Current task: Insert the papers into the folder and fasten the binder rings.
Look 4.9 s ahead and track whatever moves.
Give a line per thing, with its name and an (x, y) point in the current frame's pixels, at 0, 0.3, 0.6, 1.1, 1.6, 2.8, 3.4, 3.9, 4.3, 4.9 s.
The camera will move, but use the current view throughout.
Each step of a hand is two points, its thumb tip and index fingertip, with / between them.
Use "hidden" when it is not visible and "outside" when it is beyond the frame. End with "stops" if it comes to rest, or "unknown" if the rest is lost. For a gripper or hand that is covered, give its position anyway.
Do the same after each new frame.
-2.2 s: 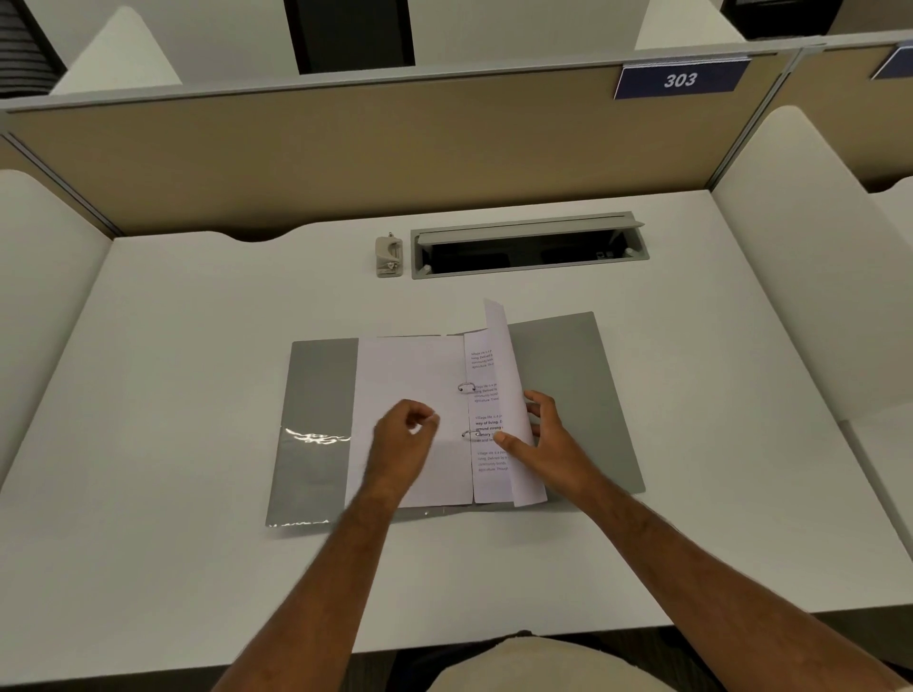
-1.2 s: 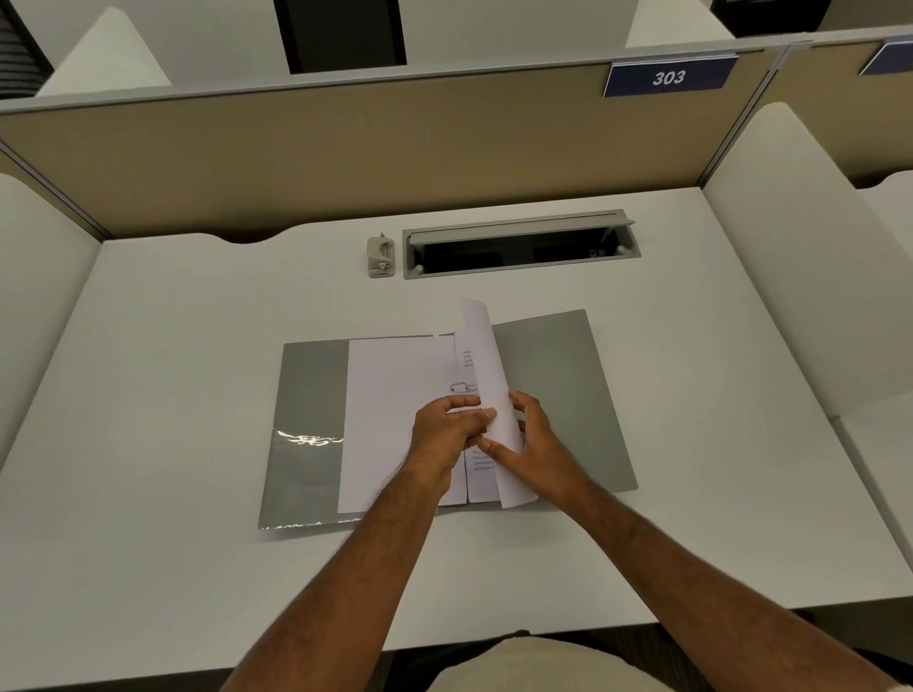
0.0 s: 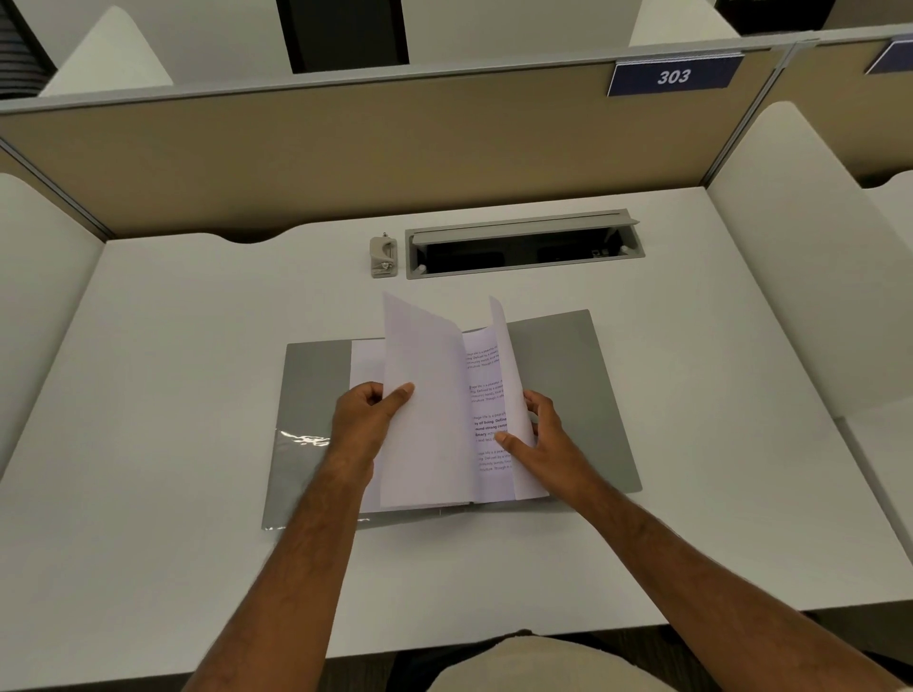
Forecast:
stack of white printed papers: (454, 414) (449, 417) (461, 417) (473, 412) (472, 411) (454, 413) (447, 418) (465, 415) (461, 412) (414, 415)
left hand: (408, 387)/(399, 403) (371, 391)/(366, 408) (374, 415)/(347, 409) (495, 419)/(490, 409) (496, 418)/(483, 409) (411, 390)/(401, 378) (361, 411)/(347, 403) (437, 392)/(442, 408) (482, 399)/(480, 409) (378, 391)/(378, 407)
right hand: (496, 435)/(520, 397) (497, 436)/(520, 397) (495, 436)/(520, 397) (486, 443)/(515, 398) (481, 444)/(512, 400) (497, 438)/(522, 399) (499, 440)/(522, 401) (481, 438)/(511, 395) (467, 448)/(502, 398) (479, 433)/(498, 399)

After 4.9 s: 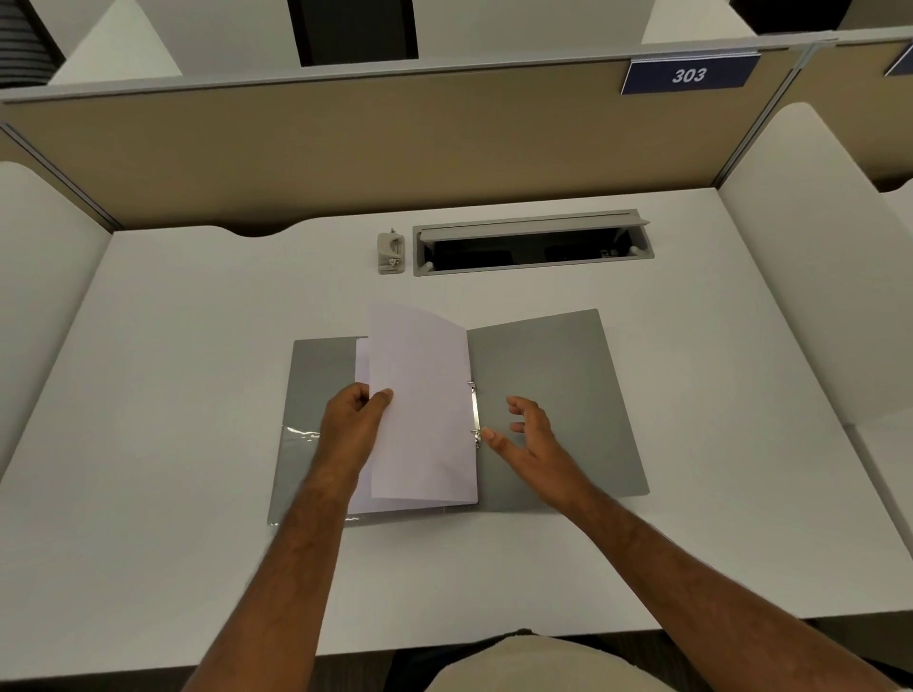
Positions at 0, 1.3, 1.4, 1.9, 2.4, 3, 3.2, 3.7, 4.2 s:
stack of white printed papers: (421, 414) (423, 424) (427, 423) (438, 416) (466, 406) (493, 409) (500, 409) (536, 411) (541, 413)
left hand: (385, 389)/(385, 405) (403, 423)/(360, 419) (410, 420)/(366, 414) (429, 402)/(416, 399) (468, 390)/(457, 387) (503, 401)/(484, 387) (514, 410)/(488, 393) (512, 417)/(503, 404) (428, 424)/(417, 407)
right hand: (486, 433)/(506, 398) (467, 433)/(476, 402) (469, 432)/(476, 402) (478, 429)/(486, 400) (495, 420)/(499, 408) (506, 410)/(504, 406) (518, 405)/(515, 403) (585, 393)/(569, 412) (607, 425)/(632, 414)

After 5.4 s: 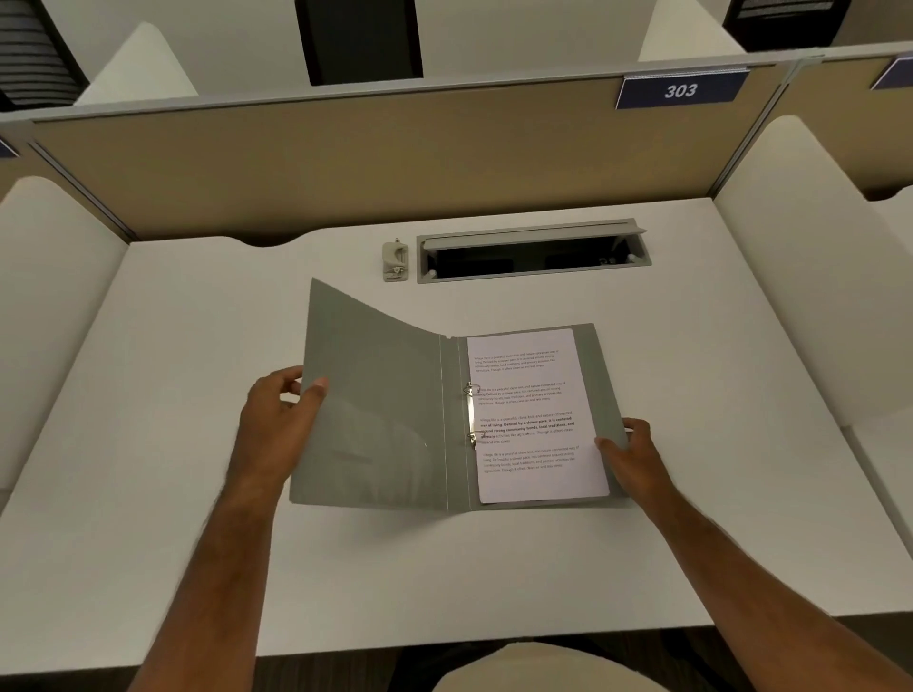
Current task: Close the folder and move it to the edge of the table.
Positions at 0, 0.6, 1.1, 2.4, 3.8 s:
grey ring binder folder: (459, 417) (529, 409) (547, 413) (566, 391) (627, 327)
left hand: (318, 376)/(311, 369) (497, 403)/(495, 378) (538, 491)/(525, 441) (514, 420)/(490, 422) (587, 348)/(564, 353)
right hand: (597, 438)/(621, 425) (637, 413)/(606, 425) (619, 433)/(615, 428) (630, 433)/(641, 408) (698, 355)/(706, 339)

